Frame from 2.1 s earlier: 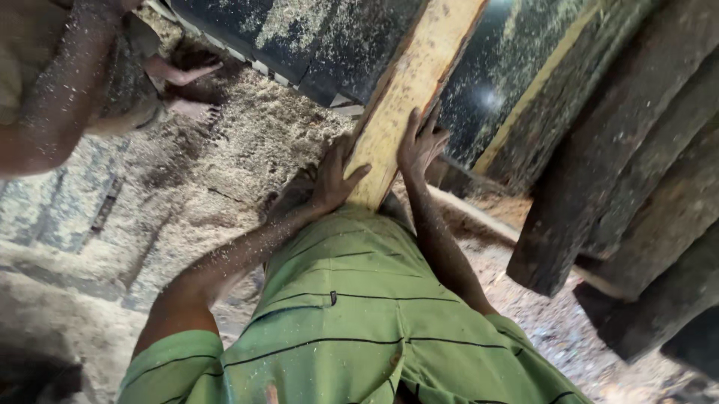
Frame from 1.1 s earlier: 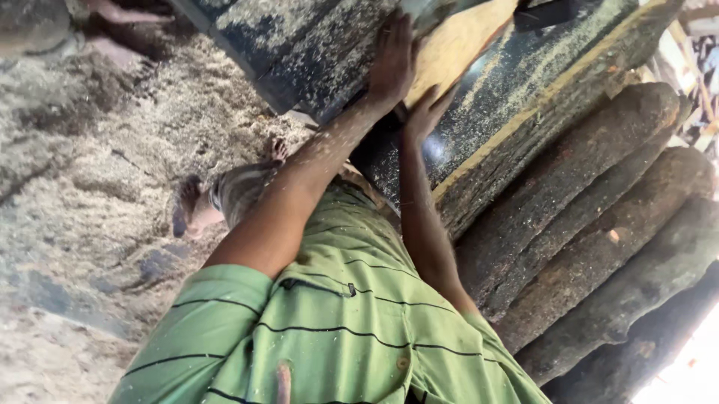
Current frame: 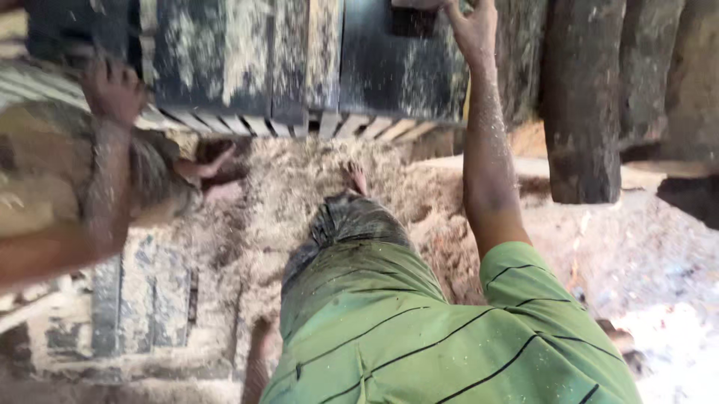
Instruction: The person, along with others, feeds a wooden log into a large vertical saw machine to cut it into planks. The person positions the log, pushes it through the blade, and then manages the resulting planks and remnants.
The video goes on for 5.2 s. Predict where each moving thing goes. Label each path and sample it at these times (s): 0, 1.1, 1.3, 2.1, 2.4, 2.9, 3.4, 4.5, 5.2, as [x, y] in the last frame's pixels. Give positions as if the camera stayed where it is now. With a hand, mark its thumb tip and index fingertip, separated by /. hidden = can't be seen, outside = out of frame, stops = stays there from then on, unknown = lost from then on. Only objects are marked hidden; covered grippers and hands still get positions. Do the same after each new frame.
pale sawn timber: [416, 11] [312, 248] [293, 248] [333, 181] [337, 136] [331, 65] [324, 30] hidden hidden
bark-covered wood slab: [515, 62] [515, 62] [515, 62] [515, 62] [515, 62] [515, 62] [515, 62] [515, 62] [439, 96]
left hand: [282, 295]/[275, 301] [286, 361]/[285, 345] [281, 347]/[282, 335] [314, 286]/[308, 273] [318, 228]/[314, 231] [313, 150]/[273, 127] [285, 49]/[274, 30] [265, 256]/[266, 275] [291, 185]/[286, 176]
right hand: [447, 3]/outside [323, 247]/[340, 224] [301, 235]/[321, 213] [341, 172]/[357, 147] [352, 156]/[364, 133] [348, 80]/[356, 60] outside outside [390, 119]/[450, 98]

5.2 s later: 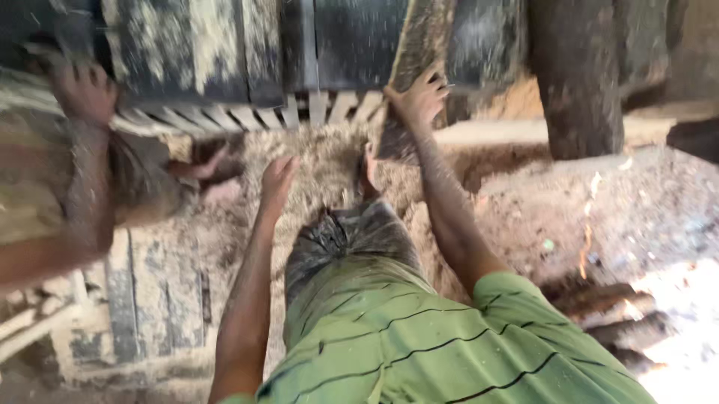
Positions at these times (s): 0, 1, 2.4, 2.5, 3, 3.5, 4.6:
bark-covered wood slab: [418, 62] [335, 247] [362, 67] [360, 34] outside outside outside
left hand: [295, 162]/[291, 155] [349, 331]/[345, 317] [372, 157]/[342, 139] [371, 129]/[336, 107] [355, 24]/[323, 11] [353, 28]/[333, 28] [299, 211]/[297, 211]
right hand: [386, 90]/[444, 62] [344, 282]/[370, 243] [371, 98]/[399, 67] [370, 69]/[394, 37] outside [382, 33]/outside outside

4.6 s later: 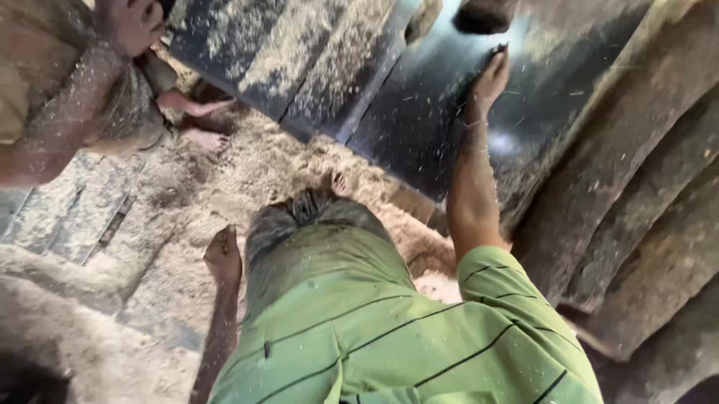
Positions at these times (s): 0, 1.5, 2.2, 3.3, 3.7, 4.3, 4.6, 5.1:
bark-covered wood slab: [485, 16] [413, 111] [447, 59] [453, 19] [453, 19] [300, 237] [237, 276] [235, 271]
left hand: [235, 232]/[232, 229] [381, 188]/[358, 133] [411, 123]/[390, 71] [238, 252]/[219, 241] [233, 243]/[221, 227] [219, 314]/[235, 299] [155, 382]/[169, 362] [155, 369]/[164, 352]
right hand: [505, 46]/[517, 35] [410, 141]/[424, 127] [451, 65]/[467, 52] [437, 47]/[454, 28] [449, 167]/[468, 160] [243, 300]/[288, 276] [172, 380]/[212, 341] [170, 366]/[210, 327]

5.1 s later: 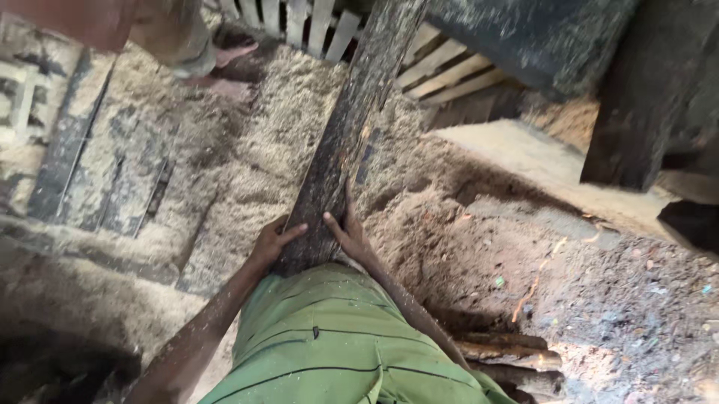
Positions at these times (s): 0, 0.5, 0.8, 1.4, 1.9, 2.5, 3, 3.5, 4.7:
bark-covered wood slab: [354, 129] [385, 56] outside outside hidden hidden hidden hidden hidden
round dark brown log: [652, 90] [652, 90] [652, 90] [652, 90] [652, 90] [545, 128] [523, 104] [439, 41] [434, 44]
left hand: [303, 228]/[301, 221] [345, 154]/[339, 147] [347, 111]/[347, 58] outside outside [543, 222]/[594, 201] [556, 217]/[588, 202] [399, 116]/[371, 99] [396, 53]/[413, 75]
right hand: [324, 212]/[350, 177] [362, 144]/[389, 113] [383, 55]/[407, 15] outside [489, 101]/[490, 96] [561, 203]/[542, 183] [574, 180]/[538, 168] [481, 104]/[452, 113] [415, 99]/[440, 90]

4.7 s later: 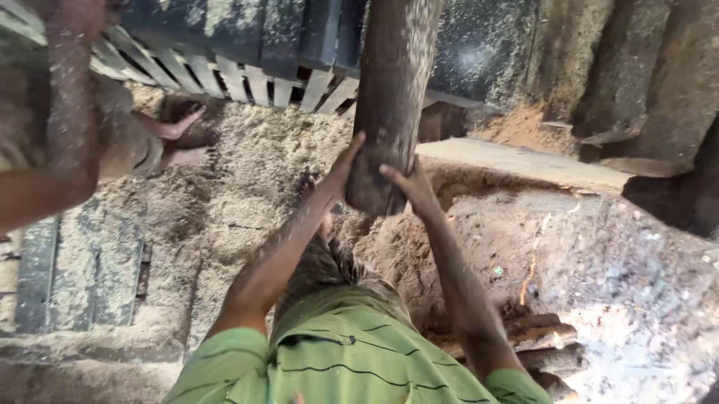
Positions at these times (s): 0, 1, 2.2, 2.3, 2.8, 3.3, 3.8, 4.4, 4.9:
round dark brown log: [393, 101] [324, 193] [334, 126] [339, 121] [345, 136] [365, 166] [335, 150] [353, 102] [352, 40]
left hand: [358, 137]/[378, 145] [303, 271]/[315, 272] [318, 197]/[330, 197] [320, 199]/[331, 201] [323, 240]/[328, 232] [328, 258]/[333, 248] [313, 240]/[318, 235] [320, 218]/[328, 207] [326, 146]/[333, 148]
right hand: [383, 173]/[405, 151] [309, 281]/[359, 244] [327, 195]/[365, 160] [330, 199]/[367, 166] [331, 249]/[374, 212] [331, 245]/[362, 210] [324, 247]/[370, 214] [336, 223]/[370, 193] [343, 138]/[367, 114]

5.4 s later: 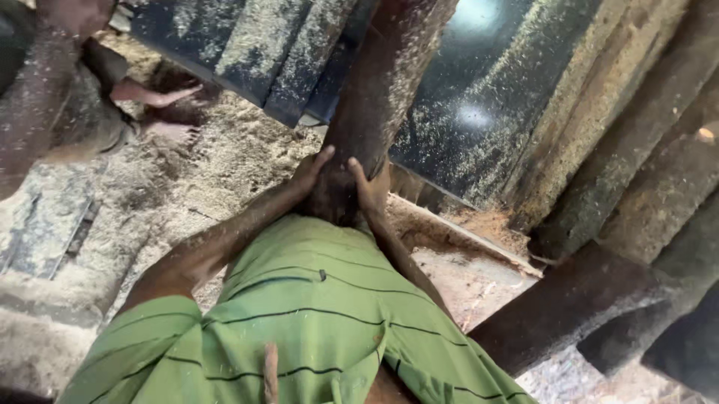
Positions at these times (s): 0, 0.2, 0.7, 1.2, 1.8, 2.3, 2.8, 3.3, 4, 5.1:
round dark brown log: [380, 101] [383, 80] [397, 33] outside [407, 9] outside outside outside [416, 201] [249, 236]
left hand: [329, 157]/[337, 170] [340, 140]/[343, 145] [385, 114]/[345, 86] [413, 41]/[369, 3] [393, 51]/[386, 74] [400, 38]/[384, 62] [218, 218]/[210, 219] [227, 208]/[216, 211] [387, 239]/[384, 225] [173, 334]/[174, 315]
right hand: [353, 167]/[375, 153] [363, 145]/[384, 130] [394, 71]/[408, 71] [443, 0]/[439, 4] [421, 25]/[432, 29] outside outside [470, 83]/[485, 81] [402, 230]/[433, 222] [236, 259]/[276, 242]

